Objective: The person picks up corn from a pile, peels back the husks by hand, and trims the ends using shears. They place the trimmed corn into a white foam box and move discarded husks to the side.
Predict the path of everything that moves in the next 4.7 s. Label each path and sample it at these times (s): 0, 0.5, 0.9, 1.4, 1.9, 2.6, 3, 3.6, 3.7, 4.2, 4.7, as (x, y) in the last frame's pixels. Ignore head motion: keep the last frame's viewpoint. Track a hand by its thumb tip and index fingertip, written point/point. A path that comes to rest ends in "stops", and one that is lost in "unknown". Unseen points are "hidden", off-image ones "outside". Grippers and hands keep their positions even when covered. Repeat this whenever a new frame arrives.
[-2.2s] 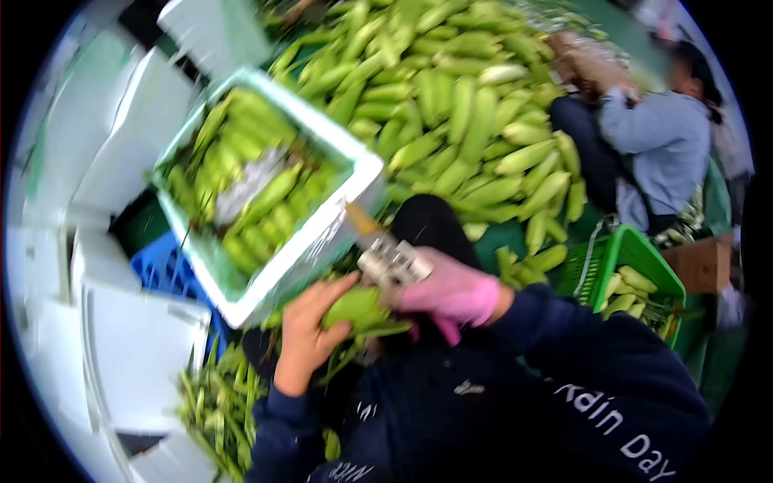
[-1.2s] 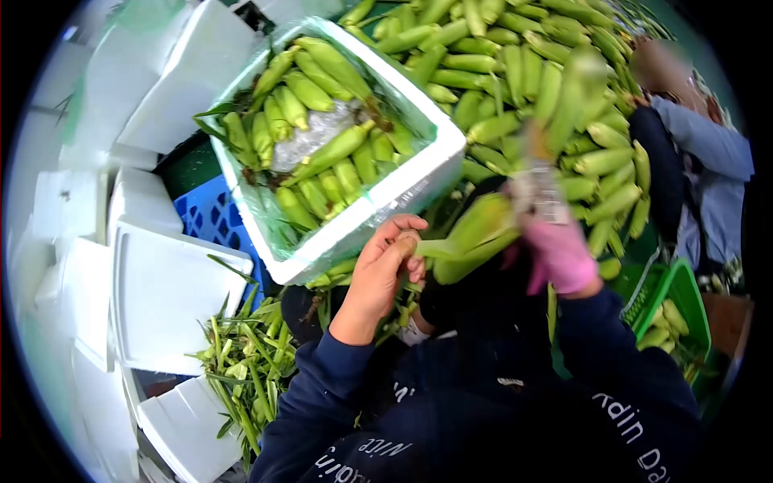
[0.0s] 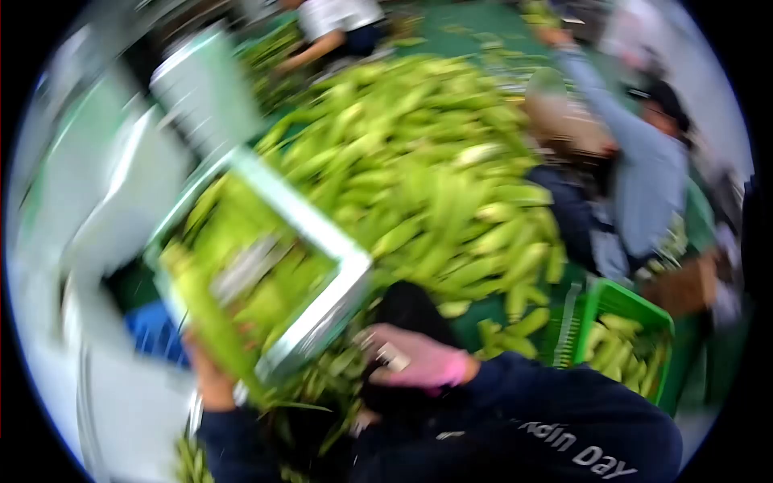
pink-handled pruning shears: (384, 354) (323, 401) (348, 429) (333, 422) (346, 419) (328, 438) (330, 413) (484, 200) (444, 239) (415, 320) (330, 325)
green ear of corn: (210, 319) (286, 435) (303, 463) (294, 451) (283, 448) (296, 482) (298, 435) (507, 214) (518, 197) stops
green ear of corn: (257, 208) (257, 208) (257, 208) (257, 208) (257, 208) (257, 208) (257, 208) (257, 208) (257, 208) (236, 266) (297, 370)
left hand: (189, 325)/(221, 304) (302, 442)/(283, 407) (316, 481)/(326, 443) (320, 450)/(304, 437) (267, 433)/(282, 415) (293, 472)/(324, 462) (261, 414)/(276, 393) (256, 253)/(260, 257) (271, 233)/(280, 240) (225, 281)/(260, 268) (307, 397)/(315, 385)
right hand: (377, 375)/(364, 343) (338, 411)/(306, 388) (359, 449)/(348, 438) (343, 446)/(325, 424) (363, 449)/(336, 425) (344, 453)/(336, 437) (340, 437)/(317, 412) (500, 196)/(472, 198) (469, 229)/(443, 234) (414, 327)/(395, 321) (354, 349)/(328, 313)

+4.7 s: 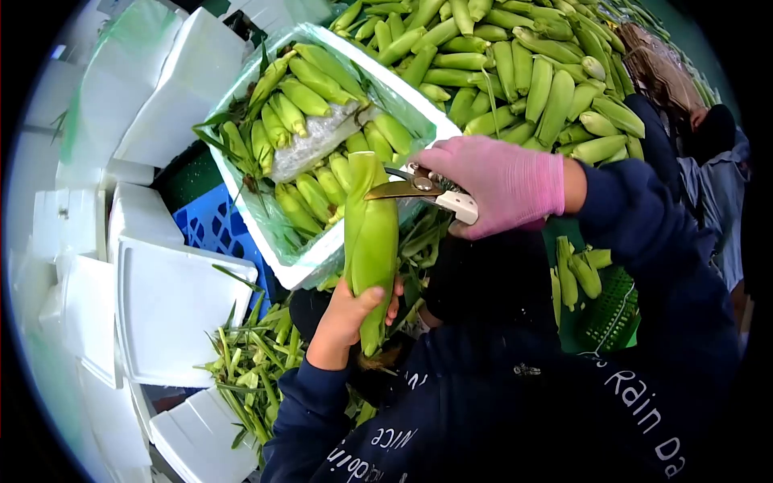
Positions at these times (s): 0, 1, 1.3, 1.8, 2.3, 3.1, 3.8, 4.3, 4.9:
pink-handled pruning shears: (429, 188) (365, 357) (345, 381) (270, 353) (345, 346) (370, 305) (420, 287) (520, 220) (652, 101)
green ear of corn: (371, 248) (340, 331) (277, 355) (222, 450) (298, 337) (324, 335) (422, 271) (459, 298) hidden
pale green corn husk: hidden (383, 251) (361, 273) (250, 264) (247, 304) stops
left hand: (382, 282)/(391, 268) (326, 383)/(333, 308) (280, 396)/(292, 328) (219, 469)/(210, 446) (267, 367)/(282, 344) (288, 341)/(315, 325) (409, 297)/(410, 302) (387, 288)/(416, 288) (313, 167)/(320, 171)
right hand: (454, 224)/(428, 173) (394, 413)/(345, 375) (387, 432)/(322, 385) (281, 373)/(273, 354) (351, 374)/(321, 323) (361, 345)/(352, 325) (428, 302)/(430, 281) (515, 243)/(478, 228) (630, 102)/(622, 103)

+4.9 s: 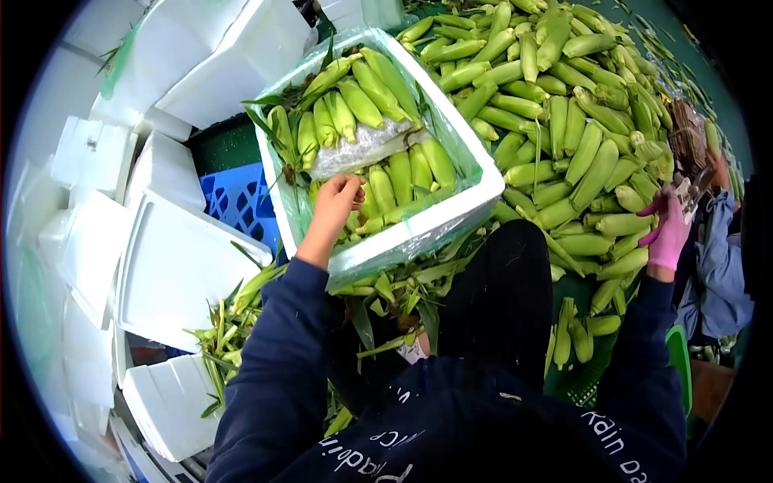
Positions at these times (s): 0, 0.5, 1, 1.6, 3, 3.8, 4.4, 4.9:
pink-handled pruning shears: (685, 196) (558, 260) (502, 274) (514, 271) (418, 323) (359, 356) (384, 347) (406, 363)
green ear of corn: (440, 163) (440, 163) (430, 155) (415, 144) (362, 359) (266, 356) (294, 346) (335, 341)
left hand: (357, 179)/(363, 184) (426, 160)/(428, 155) (455, 163)/(434, 141) (389, 159)/(396, 142) (349, 363)/(378, 350) (261, 357)/(255, 332) (275, 349)/(293, 328) (309, 335)/(337, 322)
right hand: (665, 192)/(657, 190) (538, 276)/(547, 242) (501, 288)/(515, 259) (511, 290)/(532, 261) (432, 341)/(420, 318) (362, 394)/(356, 364) (377, 376)/(372, 359) (407, 385)/(406, 362)

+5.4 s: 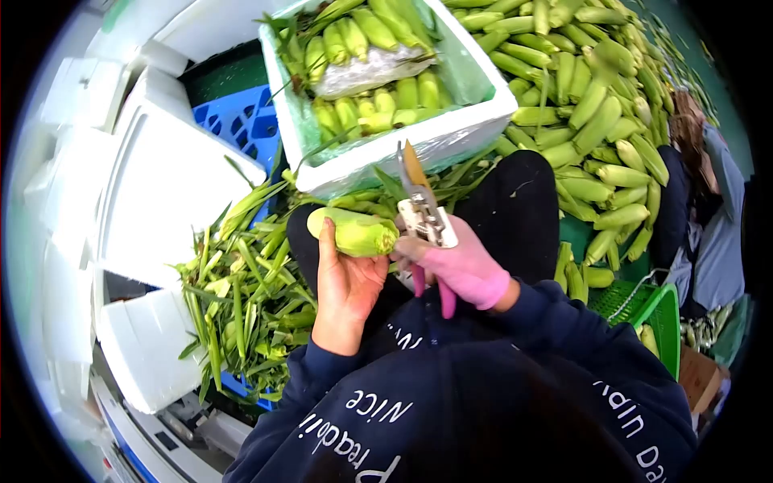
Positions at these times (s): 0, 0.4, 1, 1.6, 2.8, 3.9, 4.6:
pink-handled pruning shears: (423, 211) (450, 201) (529, 184) (615, 177) (479, 173) (345, 249) (417, 196)
green ear of corn: (353, 232) (411, 220) (477, 200) (542, 185) hidden hidden hidden
green ear of corn: (408, 118) (408, 118) (408, 118) hidden (283, 113) (299, 238) (334, 249)
left hand: (321, 221)/(357, 211) (383, 221)/(409, 237) (460, 195)/(454, 207) (425, 221)/(429, 222) (276, 63)/(303, 59) (246, 247)/(265, 231) (333, 267)/(321, 222)
right hand: (402, 242)/(399, 231) (438, 230)/(434, 205) (507, 200)/(495, 185) (627, 177)/(612, 177) (472, 203)/(456, 166) (350, 275)/(338, 215) (393, 228)/(389, 219)

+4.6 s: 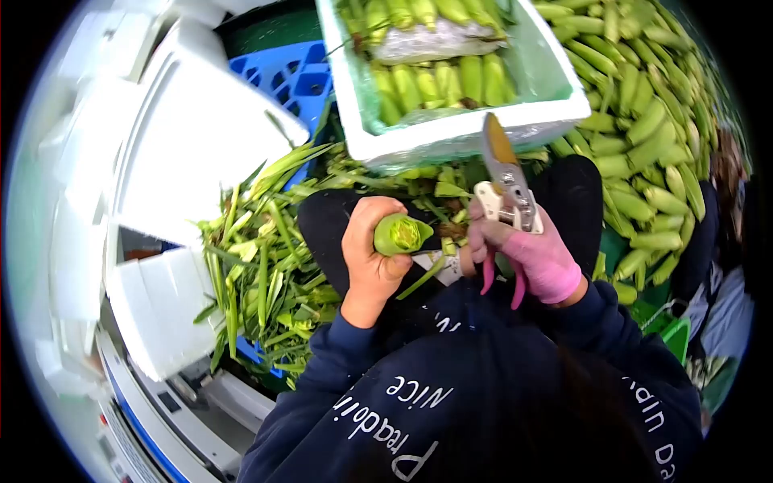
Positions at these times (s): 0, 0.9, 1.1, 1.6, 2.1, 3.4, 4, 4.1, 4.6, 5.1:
pink-handled pruning shears: (511, 196) (692, 185) (724, 181) (590, 188) (597, 195) (595, 197) (599, 183) (599, 182) (550, 179) (524, 204)
green ear of corn: (400, 234) (643, 150) hidden hidden hidden hidden hidden hidden hidden hidden
green ear of corn: outside outside outside outside outside outside outside outside (423, 152) (458, 204)
plastic-wrapped ice bottle: (437, 42) (437, 42) (437, 42) (424, 50) (435, 55) (198, 3) (287, 12) (299, 14) stops
left hand: (412, 261)/(392, 203) (460, 72)/(452, 64) (421, 46)/(413, 44) (509, 47)/(510, 43) (506, 54)/(505, 47) unknown
right hand: (483, 227)/(473, 213) (695, 181)/(688, 162) (720, 174)/(710, 158) (586, 195)/(576, 184) (598, 200)/(582, 187) (604, 201)/(582, 184) (603, 188)/(585, 177) (604, 189)/(585, 178) (557, 202)/(531, 174) (519, 244)/(517, 187)

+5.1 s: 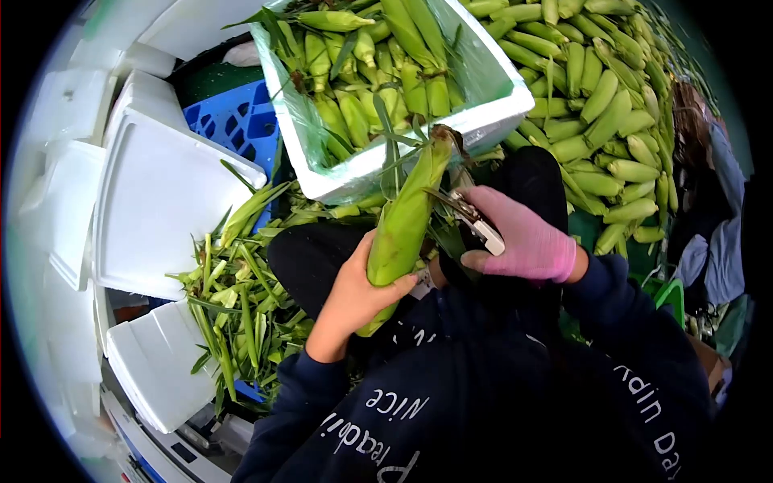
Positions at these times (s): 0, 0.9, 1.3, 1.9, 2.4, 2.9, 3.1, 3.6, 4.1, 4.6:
pink-handled pruning shears: (469, 217) (416, 242) (404, 239) (421, 240) (435, 286) (443, 307) (425, 268) (457, 275) (492, 205) (446, 236)
green ear of corn: (403, 229) (300, 220) (330, 237) (361, 245) (376, 255) (334, 300) (311, 322) (398, 266) (410, 261) (367, 280)
pale green corn husk: hidden hidden hidden hidden hidden (394, 243) (374, 223) (356, 212) stops
left hand: (415, 278)/(393, 230) (262, 230)/(279, 204) (295, 248)/(314, 220) (330, 254)/(359, 229) (335, 250)/(375, 233) (289, 283)/(332, 262) (270, 306)/(305, 274) (398, 290)/(388, 237) (423, 284)/(382, 232) (403, 296)/(375, 251)
right hand: (469, 258)/(459, 201) (410, 280)/(412, 220) (397, 269)/(401, 209) (433, 258)/(424, 215) (436, 304)/(441, 278) (434, 349)/(402, 299) (427, 293)/(419, 283) (468, 308)/(445, 295) (474, 252)/(466, 244) (434, 275)/(421, 261)

